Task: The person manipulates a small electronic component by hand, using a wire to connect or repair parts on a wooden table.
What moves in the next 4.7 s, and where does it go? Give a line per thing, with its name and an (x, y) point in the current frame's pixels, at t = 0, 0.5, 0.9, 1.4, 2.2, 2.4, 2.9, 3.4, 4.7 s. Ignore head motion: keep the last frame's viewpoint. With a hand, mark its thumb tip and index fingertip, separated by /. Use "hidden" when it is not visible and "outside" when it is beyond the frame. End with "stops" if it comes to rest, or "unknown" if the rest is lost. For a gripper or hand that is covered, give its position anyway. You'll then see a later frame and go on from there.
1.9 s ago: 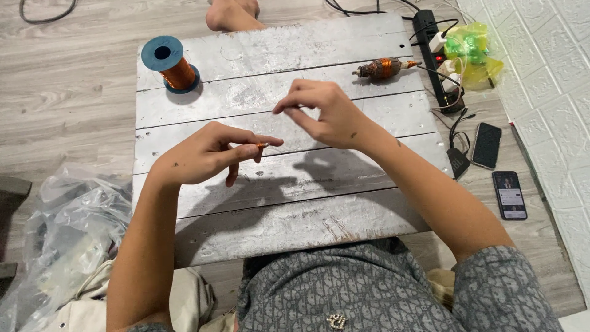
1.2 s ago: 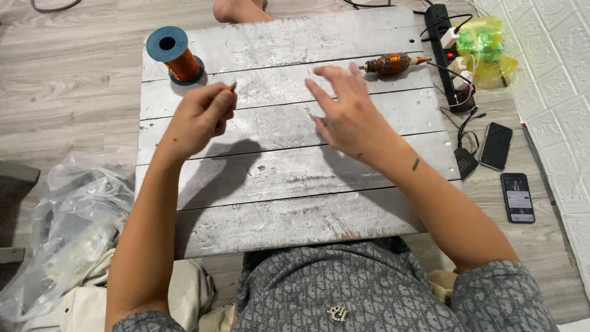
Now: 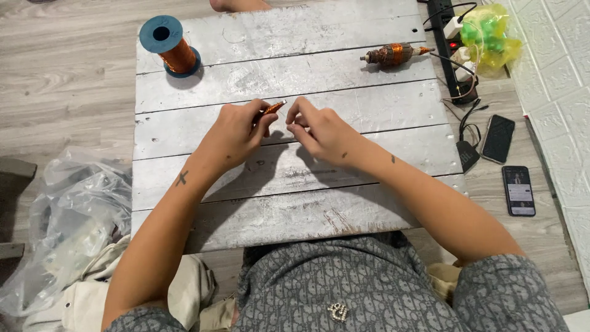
thin rod wound with copper wire: (271, 110) (294, 150) (270, 111) (279, 119) (266, 116) (274, 143) (271, 136) (265, 126) (284, 144)
left hand: (273, 117)/(272, 116) (291, 154)/(288, 156) (272, 118)/(270, 126) (275, 126)/(270, 131) (264, 121)/(263, 133) (274, 145)/(276, 156) (272, 141)/(271, 153) (267, 132)/(266, 149) (282, 144)/(282, 158)
right hand: (292, 126)/(291, 123) (297, 124)/(297, 124) (292, 129)/(288, 128) (289, 134)/(288, 132) (286, 132)/(287, 135) (287, 130)/(290, 135) (285, 127)/(290, 136) (284, 127)/(288, 135) (292, 122)/(295, 127)

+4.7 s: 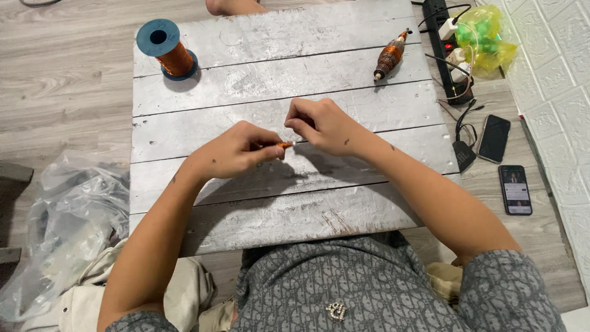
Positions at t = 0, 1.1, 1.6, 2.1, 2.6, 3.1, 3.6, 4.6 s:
thin rod wound with copper wire: (281, 145) (247, 104) (252, 107) (264, 113) (253, 104) (252, 106) (263, 104) (274, 120)
left hand: (279, 144)/(280, 158) (265, 104)/(266, 106) (269, 108)/(270, 107) (281, 116)/(283, 114) (267, 108)/(270, 108) (272, 105)/(273, 108) (269, 103)/(275, 120) (285, 128)/(282, 129)
right hand: (289, 122)/(292, 127) (300, 113)/(299, 111) (300, 111)/(298, 110) (289, 122)/(288, 123) (288, 130)/(292, 130) (287, 115)/(288, 118) (298, 114)/(294, 112) (293, 121)/(292, 121)

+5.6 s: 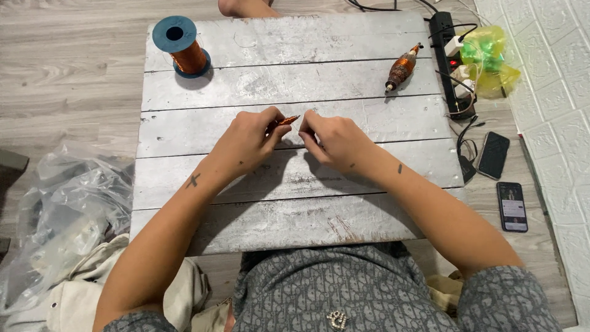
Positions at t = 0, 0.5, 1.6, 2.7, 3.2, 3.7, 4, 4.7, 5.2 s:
thin rod wound with copper wire: (286, 122) (300, 139) (296, 130) (293, 123) (302, 135) (291, 119) (299, 148) (298, 144) (291, 123)
left hand: (287, 127)/(282, 128) (298, 139)/(299, 144) (295, 137)/(293, 134) (293, 126)/(290, 127) (300, 139)/(294, 141) (295, 121)/(287, 137) (300, 149)/(290, 152) (299, 147)/(293, 150) (296, 122)/(294, 125)
right hand: (302, 135)/(306, 134) (306, 124)/(305, 124) (305, 128)/(305, 127) (306, 131)/(306, 131) (308, 126)/(305, 127) (301, 126)/(299, 127) (304, 122)/(302, 125) (305, 123)/(303, 125) (304, 131)/(303, 131)

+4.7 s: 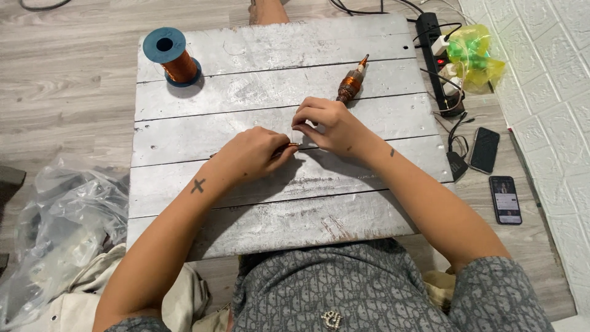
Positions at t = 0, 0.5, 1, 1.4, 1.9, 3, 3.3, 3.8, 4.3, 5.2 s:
thin rod wound with copper wire: (289, 145) (282, 124) (281, 125) (270, 115) (257, 113) (219, 114) (225, 120) (136, 51) (152, 116) (56, 12)
copper-wound motor armature: (351, 84) (351, 84) (347, 91) (346, 94) (355, 91) (360, 76) (364, 70) (359, 85) (360, 73) (356, 86)
left hand: (291, 148)/(285, 152) (287, 124)/(285, 126) (289, 127)/(281, 133) (277, 118)/(269, 124) (265, 114)/(261, 118) (226, 113)/(219, 116) (231, 122)/(227, 122) (154, 40)/(151, 59) (169, 109)/(164, 126) outside
right hand: (296, 124)/(294, 126) (296, 132)/(294, 132) (358, 100)/(335, 82) (357, 98)/(336, 87) (351, 108)/(339, 89) (349, 93)/(345, 66) (357, 84)/(360, 61) (364, 94)/(344, 76) (353, 82)/(360, 69) (368, 92)/(347, 79)

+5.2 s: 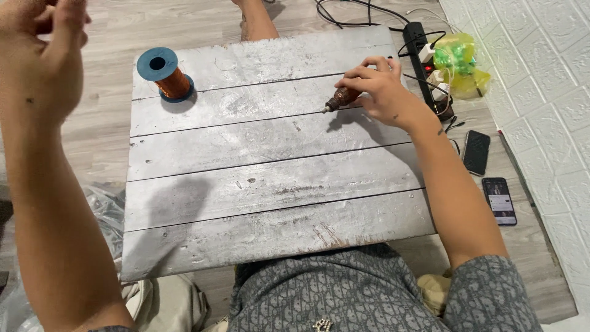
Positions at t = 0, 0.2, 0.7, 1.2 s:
thin rod wound with copper wire: (57, 37) (33, 13) (90, 118) (83, 170)
copper-wound motor armature: (346, 95) (353, 85) (358, 69) (359, 68)
left hand: outside/(80, 18) (40, 13)/(52, 32) (97, 120)/(104, 132) (109, 161)/(114, 168)
right hand: (359, 100)/(338, 89) (359, 97)/(345, 78) (355, 74)/(351, 72) (355, 76)/(367, 73)

